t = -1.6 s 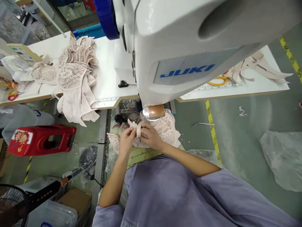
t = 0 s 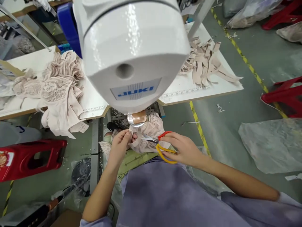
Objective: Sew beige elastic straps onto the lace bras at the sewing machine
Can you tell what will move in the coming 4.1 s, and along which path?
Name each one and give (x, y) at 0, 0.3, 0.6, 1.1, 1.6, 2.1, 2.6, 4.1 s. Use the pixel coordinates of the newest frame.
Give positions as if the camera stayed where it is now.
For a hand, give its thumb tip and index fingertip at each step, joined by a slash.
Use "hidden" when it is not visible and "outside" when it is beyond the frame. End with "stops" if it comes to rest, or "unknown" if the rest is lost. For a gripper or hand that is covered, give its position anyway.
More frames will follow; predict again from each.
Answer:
beige lace bra: (144, 137) (141, 142) (141, 142) (141, 141) (140, 140) (139, 140) (140, 137) (152, 124)
scissors with red and yellow handles: (159, 144) (148, 139) (148, 138) (147, 138) (154, 139) (146, 141) (160, 138) (184, 69)
left hand: (131, 132)/(136, 136) (130, 137)/(136, 138) (132, 135)/(137, 139) (132, 134)/(136, 138) (129, 132)/(131, 138) (130, 133)/(133, 137) (126, 132)/(129, 133) (136, 123)/(138, 119)
right hand: (164, 151)/(160, 141) (150, 146)/(148, 137) (151, 146)/(148, 136) (150, 144)/(147, 135) (155, 144)/(152, 136) (149, 147)/(145, 137) (162, 141)/(158, 135) (142, 101)/(142, 101)

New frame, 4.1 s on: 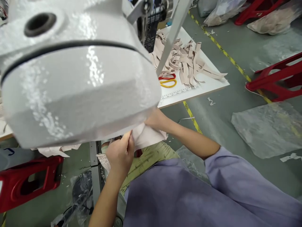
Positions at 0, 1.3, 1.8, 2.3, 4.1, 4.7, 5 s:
beige lace bra: (145, 136) (139, 139) (142, 138) (141, 137) (153, 143) (155, 146) (154, 151)
beige elastic strap: hidden hidden hidden hidden hidden (216, 52) (201, 84)
left hand: (130, 137)/(131, 132) (124, 139)/(123, 134) (127, 137)/(128, 133) (123, 137)/(126, 132) (130, 143)/(122, 137) (166, 154)/(160, 161) (150, 144)/(149, 151)

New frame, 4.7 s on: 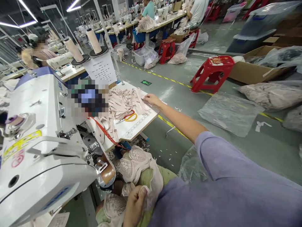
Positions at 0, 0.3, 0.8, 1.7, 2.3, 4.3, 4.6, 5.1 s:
beige lace bra: (137, 182) (136, 189) (129, 206) (133, 213) (129, 206) (120, 191) (121, 189) (122, 186)
beige elastic strap: (144, 99) (143, 121) (129, 177) (130, 186) (125, 182) hidden hidden (111, 170)
left hand: (146, 186)/(148, 197) (128, 184)/(133, 190) (122, 194)/(127, 201) (132, 192)/(133, 206) (128, 194)/(126, 210) (106, 182)/(109, 174) (107, 181)/(109, 174) (107, 179)/(109, 173)
right hand: (143, 99)/(143, 100) (140, 123)/(144, 126) (123, 191)/(123, 184) (121, 161)/(124, 167) (126, 191)/(127, 192) (104, 161)/(107, 159) stops

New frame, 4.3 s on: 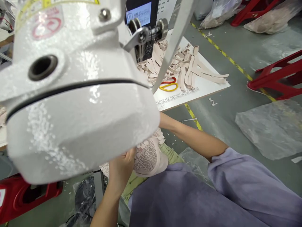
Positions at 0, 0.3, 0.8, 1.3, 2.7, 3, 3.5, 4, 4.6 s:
beige lace bra: (149, 155) (149, 154) (151, 151) (149, 147) (151, 143) (150, 143) (151, 142) (151, 140) (144, 143)
beige elastic strap: hidden hidden (140, 131) (134, 131) hidden hidden hidden (138, 129) (136, 133)
left hand: (133, 141)/(135, 134) (133, 140)/(135, 134) (134, 139)/(135, 133) (131, 142)/(132, 137) (148, 146)/(139, 133) (143, 147)/(139, 133) (143, 145)/(139, 130) (143, 146)/(137, 133) (132, 141)/(118, 132)
right hand: (133, 119)/(138, 118) (134, 119)/(137, 118) (132, 119)/(137, 117) (130, 119)/(135, 117) (131, 118)/(133, 118) (132, 117)/(133, 116) (133, 116)/(131, 114) (132, 113)/(134, 113) (143, 135)/(144, 129)

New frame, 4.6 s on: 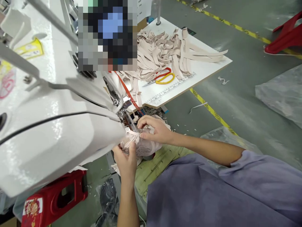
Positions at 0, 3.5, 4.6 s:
beige lace bra: (143, 143) (152, 164) (157, 157)
beige elastic strap: (134, 135) (126, 171) (149, 161)
right hand: (139, 135)/(139, 130) (143, 187)/(141, 174) (158, 155)/(154, 154)

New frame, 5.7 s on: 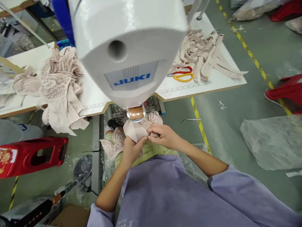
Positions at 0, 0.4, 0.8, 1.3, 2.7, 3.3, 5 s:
beige lace bra: (133, 134) (136, 130) (136, 130) (138, 129) (135, 122) (138, 120) (141, 119)
beige elastic strap: (145, 135) (148, 131) (151, 130) (149, 128) hidden hidden hidden
left hand: (147, 137)/(146, 139) (142, 133)/(141, 139) (145, 135)/(145, 134) (148, 132)/(146, 135) (133, 128)/(136, 116) (139, 127)/(140, 110) (142, 122)/(136, 106)
right hand: (149, 136)/(149, 138) (151, 131)/(147, 132) (154, 131)/(155, 129) (151, 131)/(149, 131) (142, 111)/(147, 114) (142, 109)/(139, 110) unknown

